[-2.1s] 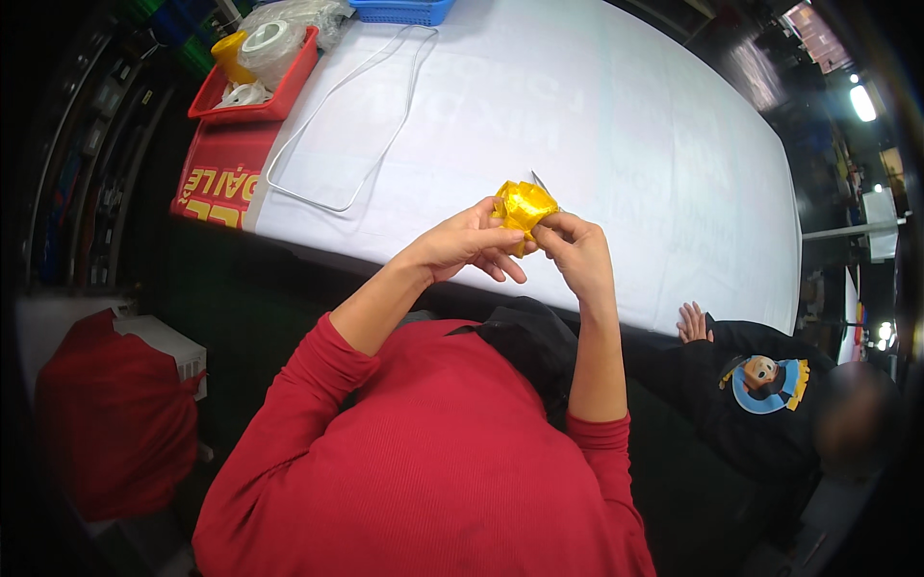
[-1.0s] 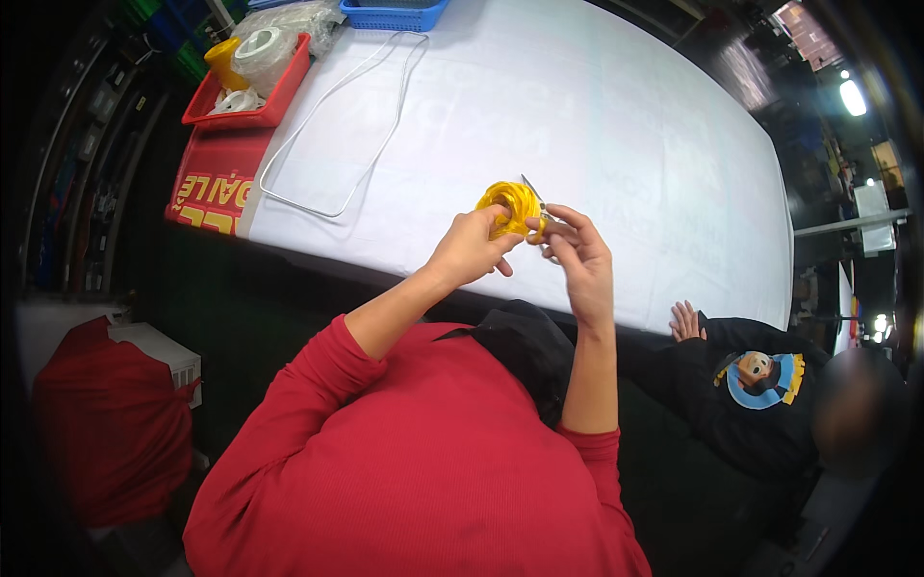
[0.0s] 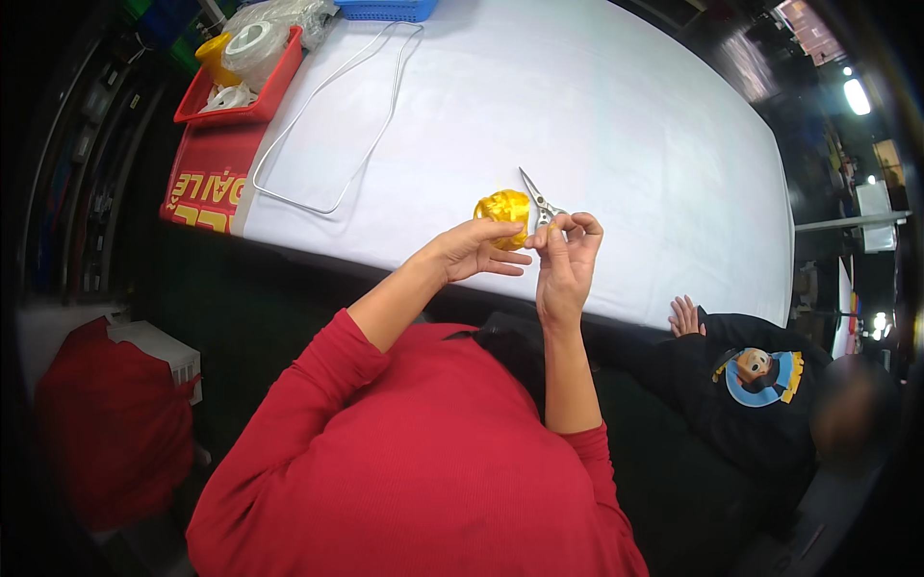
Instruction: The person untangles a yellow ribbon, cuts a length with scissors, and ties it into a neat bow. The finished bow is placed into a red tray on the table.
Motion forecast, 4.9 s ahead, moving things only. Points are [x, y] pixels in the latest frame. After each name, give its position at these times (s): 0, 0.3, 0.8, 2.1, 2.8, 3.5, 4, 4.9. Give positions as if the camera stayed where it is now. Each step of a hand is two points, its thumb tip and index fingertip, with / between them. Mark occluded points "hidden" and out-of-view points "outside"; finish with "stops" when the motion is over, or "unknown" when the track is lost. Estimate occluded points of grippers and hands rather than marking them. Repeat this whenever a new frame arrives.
ball of yellow ribbon: [502, 213] [501, 210] [502, 197] [438, 182] [492, 226] [534, 286] [491, 193] [537, 198]
left hand: [523, 224]/[529, 224] [516, 209]/[519, 225] [520, 211]/[513, 214] [453, 180]/[456, 195] [487, 257]/[476, 241] [527, 281]/[509, 289] [476, 191]/[497, 209] [513, 206]/[521, 215]
right hand: [552, 232]/[570, 216] [606, 229]/[620, 219] [591, 248]/[598, 243] [619, 231]/[627, 204] [532, 243]/[537, 245] [514, 221]/[520, 219] [515, 221]/[511, 208] [533, 207]/[536, 185]

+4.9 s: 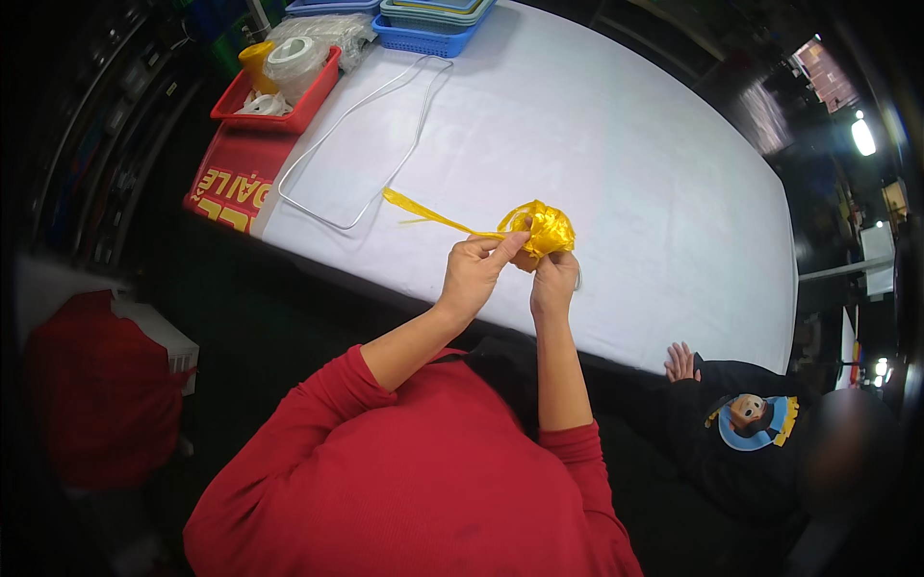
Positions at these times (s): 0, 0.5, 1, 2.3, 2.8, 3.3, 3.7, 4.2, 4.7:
ball of yellow ribbon: [540, 232] [550, 239] [532, 249] [560, 263] [559, 268] [562, 261] [554, 275] [537, 275] [555, 281]
left hand: [516, 237]/[523, 247] [520, 225]/[535, 235] [507, 247]/[502, 242] [540, 252]/[551, 254] [546, 258]/[552, 260] [550, 257]/[552, 257] [546, 269]/[547, 271] [528, 270]/[528, 273] [551, 281]/[544, 284]
right hand: [536, 241]/[541, 221] [539, 246]/[553, 228] [524, 255]/[538, 238] [547, 271]/[578, 246] [555, 281]/[570, 258] [548, 270]/[570, 255] [540, 292]/[541, 276] [543, 314]/[542, 328] [548, 305]/[557, 313]

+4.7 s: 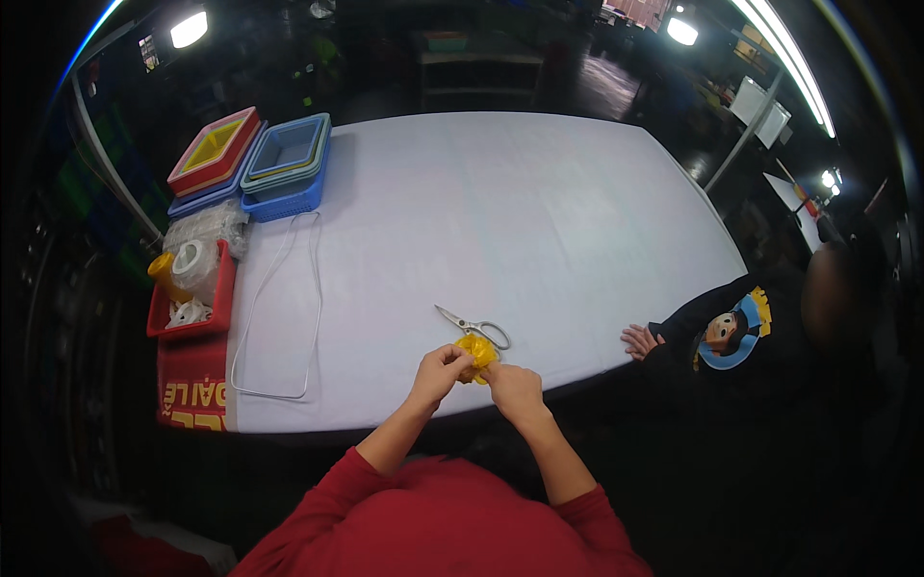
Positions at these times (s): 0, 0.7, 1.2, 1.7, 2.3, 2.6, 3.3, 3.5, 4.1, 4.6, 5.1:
ball of yellow ribbon: [476, 355] [477, 326] [458, 374] [464, 379] [471, 388] [470, 381] [450, 365] [446, 360] [430, 380] [471, 364] [444, 422]
left hand: [472, 358]/[469, 362] [455, 344]/[464, 331] [436, 343]/[458, 337] [448, 344]/[457, 339] [458, 360]/[465, 360] [457, 358]/[454, 365] [436, 336]/[442, 334] [421, 322]/[426, 318] [434, 336]/[442, 339] [454, 346]/[463, 350] [403, 364]/[413, 368]
right hand: [483, 375]/[495, 378] [476, 351]/[480, 346] [466, 343]/[463, 336] [468, 347]/[469, 342] [462, 348]/[460, 343] [458, 351]/[449, 325] [446, 353]/[440, 333] [437, 368]/[436, 340] [437, 361]/[434, 350] [456, 362]/[458, 342] [437, 421]/[447, 402]

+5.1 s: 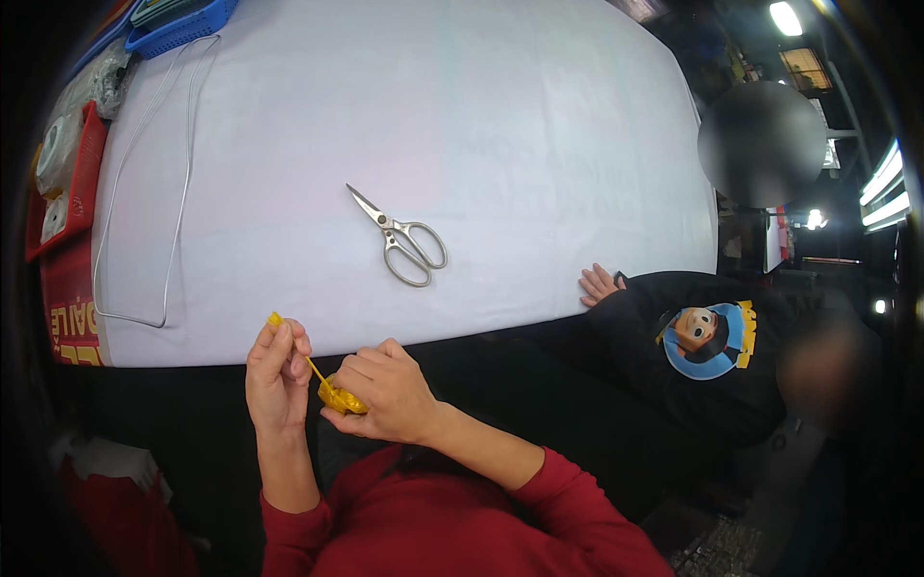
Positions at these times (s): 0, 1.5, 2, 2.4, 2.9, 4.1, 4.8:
ball of yellow ribbon: [341, 398] [45, 235] [40, 226] [40, 226] hidden hidden hidden
silver metal scissors: [396, 235] [321, 236] hidden [38, 234] hidden hidden hidden
right hand: [331, 410]/[346, 389] [340, 260]/[341, 235] unknown

